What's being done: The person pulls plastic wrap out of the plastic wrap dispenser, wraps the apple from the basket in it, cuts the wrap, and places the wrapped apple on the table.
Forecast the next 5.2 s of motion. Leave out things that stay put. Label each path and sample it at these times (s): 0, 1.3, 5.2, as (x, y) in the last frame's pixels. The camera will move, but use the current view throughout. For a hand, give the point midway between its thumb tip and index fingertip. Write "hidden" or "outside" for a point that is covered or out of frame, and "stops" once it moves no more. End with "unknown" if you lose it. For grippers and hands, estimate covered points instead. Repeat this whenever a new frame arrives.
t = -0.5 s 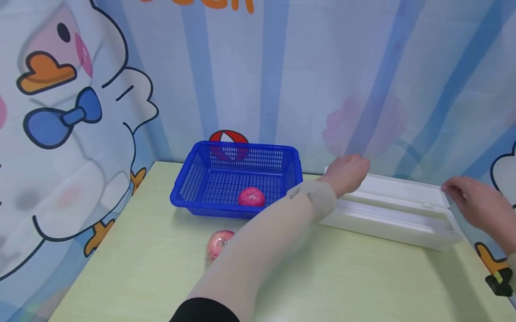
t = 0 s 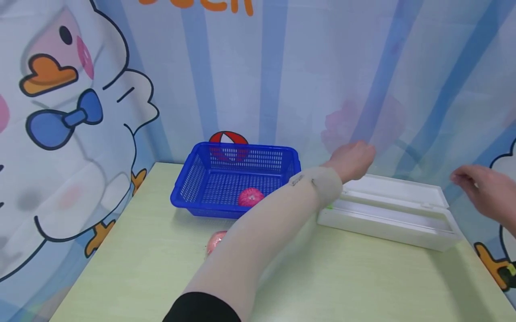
clear plastic wrap sheet: (405, 185) (414, 172) (389, 264)
left hand: (355, 162) (363, 144) (355, 305)
right hand: (440, 178) (458, 153) unknown

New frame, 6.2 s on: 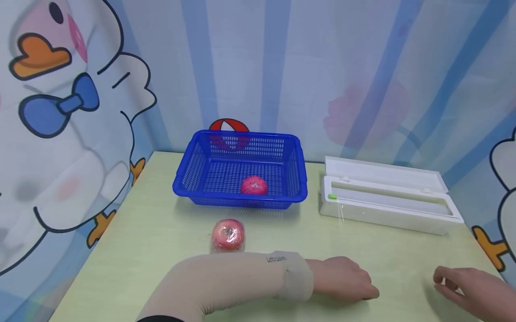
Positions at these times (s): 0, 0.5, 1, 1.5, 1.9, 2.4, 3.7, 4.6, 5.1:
left hand: (353, 284) (352, 281) (338, 253) (310, 216) (284, 195) (259, 175) (256, 184) stops

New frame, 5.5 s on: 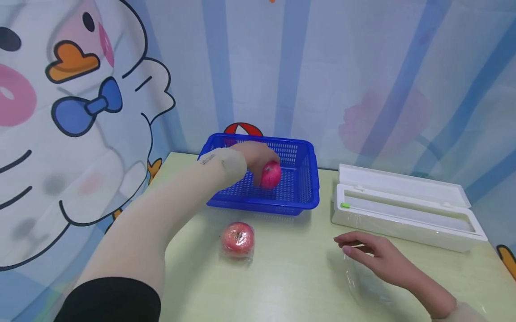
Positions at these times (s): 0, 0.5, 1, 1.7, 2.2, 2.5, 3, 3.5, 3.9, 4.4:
pink-red apple: (270, 174) (282, 166) (312, 179) (345, 204) (359, 209) (363, 211) (379, 222) (410, 245) (416, 254) (415, 256)
left hand: (267, 176) (279, 168) (307, 182) (335, 205) (350, 207) (356, 208) (372, 219) (399, 240) (404, 247) (403, 249)
right hand: (333, 238) (323, 212) (327, 190) (342, 194) (359, 199) (364, 202) (380, 211) (405, 228) (410, 237) (409, 238)

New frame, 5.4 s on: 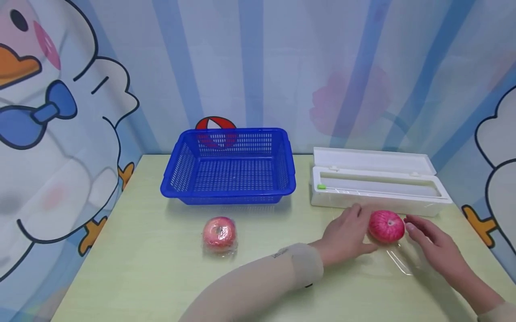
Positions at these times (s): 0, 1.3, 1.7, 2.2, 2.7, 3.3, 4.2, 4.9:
pink-red apple: (386, 227) (386, 227) (390, 242) (397, 249) (396, 246) (389, 227) (386, 220) (388, 218)
clear plastic wrap sheet: (383, 243) (381, 239) (386, 233) (387, 235) (387, 233) (383, 225) (379, 221) (379, 220)
left hand: (367, 227) (336, 258) (344, 251) (344, 247) (343, 243) (339, 235) (332, 213) (334, 208)
right hand: (393, 216) (401, 272) (396, 271) (398, 282) (405, 264) (409, 256) (405, 228) (396, 216)

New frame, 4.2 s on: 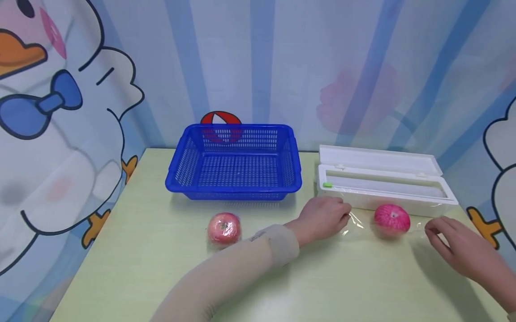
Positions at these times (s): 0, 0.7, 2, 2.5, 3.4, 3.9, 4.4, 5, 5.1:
pink-red apple: (392, 220) (393, 219) (397, 219) (397, 219) (395, 220) (396, 220) (404, 221) (405, 217) (406, 217)
clear plastic wrap sheet: (386, 222) (385, 221) (397, 221) (400, 222) (396, 219) (397, 218) (403, 218) (405, 215) (406, 214)
left hand: (338, 212) (339, 207) (383, 223) (381, 223) (382, 221) (381, 221) (388, 221) (390, 215) (391, 214)
right hand: (410, 229) (402, 216) (407, 220) (420, 209) (385, 216) (384, 216) (387, 214) (392, 209) (396, 207)

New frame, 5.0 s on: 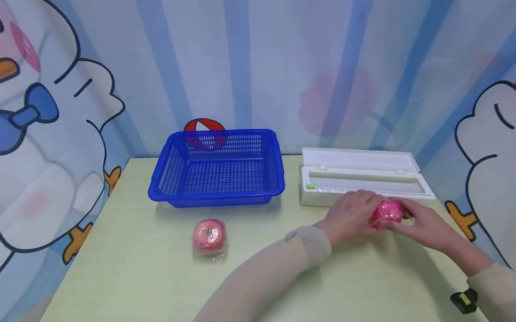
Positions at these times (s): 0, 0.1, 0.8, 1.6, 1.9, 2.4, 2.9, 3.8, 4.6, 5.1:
pink-red apple: (386, 214) (387, 213) (388, 210) (393, 203) (397, 200) (395, 200) (394, 196) (394, 188) (404, 159) (410, 140)
clear plastic wrap sheet: (385, 211) (386, 210) (387, 207) (391, 202) (395, 199) (393, 199) (392, 196) (394, 189) (401, 165) (406, 148)
left hand: (371, 212) (371, 211) (373, 209) (378, 200) (378, 200) (382, 196) (381, 194) (383, 187) (390, 161) (395, 143)
right hand: (373, 206) (376, 204) (377, 209) (383, 199) (386, 194) (384, 192) (388, 188) (385, 190) (393, 162) (398, 145)

